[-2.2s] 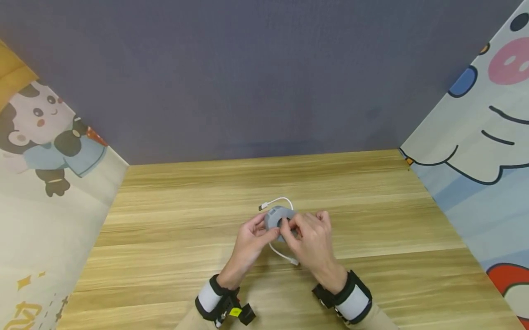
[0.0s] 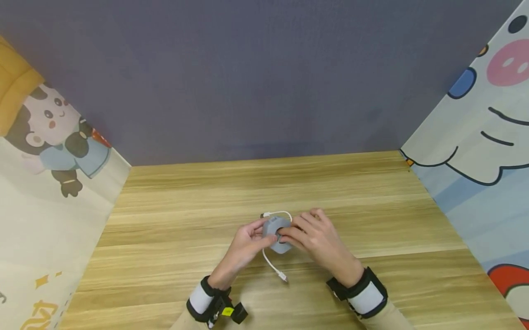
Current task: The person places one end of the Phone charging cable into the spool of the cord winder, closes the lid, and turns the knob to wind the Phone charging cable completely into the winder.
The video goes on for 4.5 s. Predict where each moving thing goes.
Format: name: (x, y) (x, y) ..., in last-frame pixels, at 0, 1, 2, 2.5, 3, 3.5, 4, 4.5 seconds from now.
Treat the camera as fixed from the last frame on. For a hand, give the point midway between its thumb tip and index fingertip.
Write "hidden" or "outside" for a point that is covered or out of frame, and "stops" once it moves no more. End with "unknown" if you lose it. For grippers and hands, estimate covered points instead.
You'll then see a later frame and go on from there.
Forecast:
gray cord winder: (278, 234) (278, 228) (280, 226) (280, 225) stops
white phone charging cable: (281, 212) (279, 206) (280, 203) (283, 201) (286, 200) (289, 198) stops
right hand: (282, 238) (283, 231) (285, 230) stops

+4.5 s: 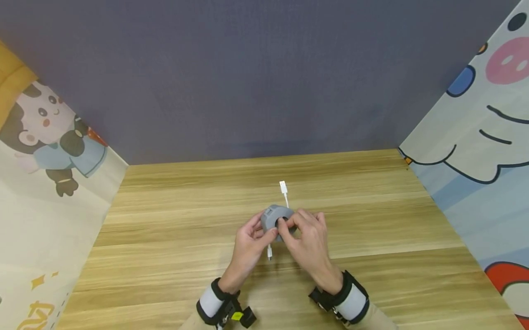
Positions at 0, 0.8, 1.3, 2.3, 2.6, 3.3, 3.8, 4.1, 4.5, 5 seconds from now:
right hand: (285, 228) (278, 230) (282, 235) (283, 234) (282, 229) (280, 226) (280, 224) (281, 223) (280, 226) (274, 229)

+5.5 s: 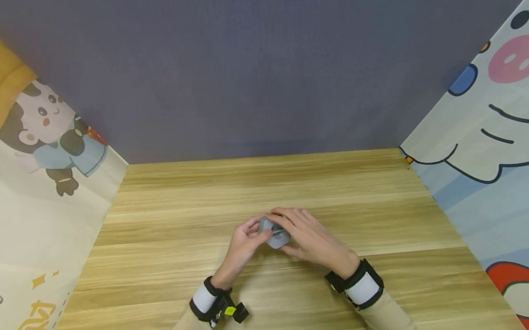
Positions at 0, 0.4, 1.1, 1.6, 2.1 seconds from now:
gray cord winder: (274, 231) (276, 226) (278, 219) stops
left hand: (271, 225) (269, 220) (262, 216) stops
right hand: (275, 235) (277, 228) (280, 219) stops

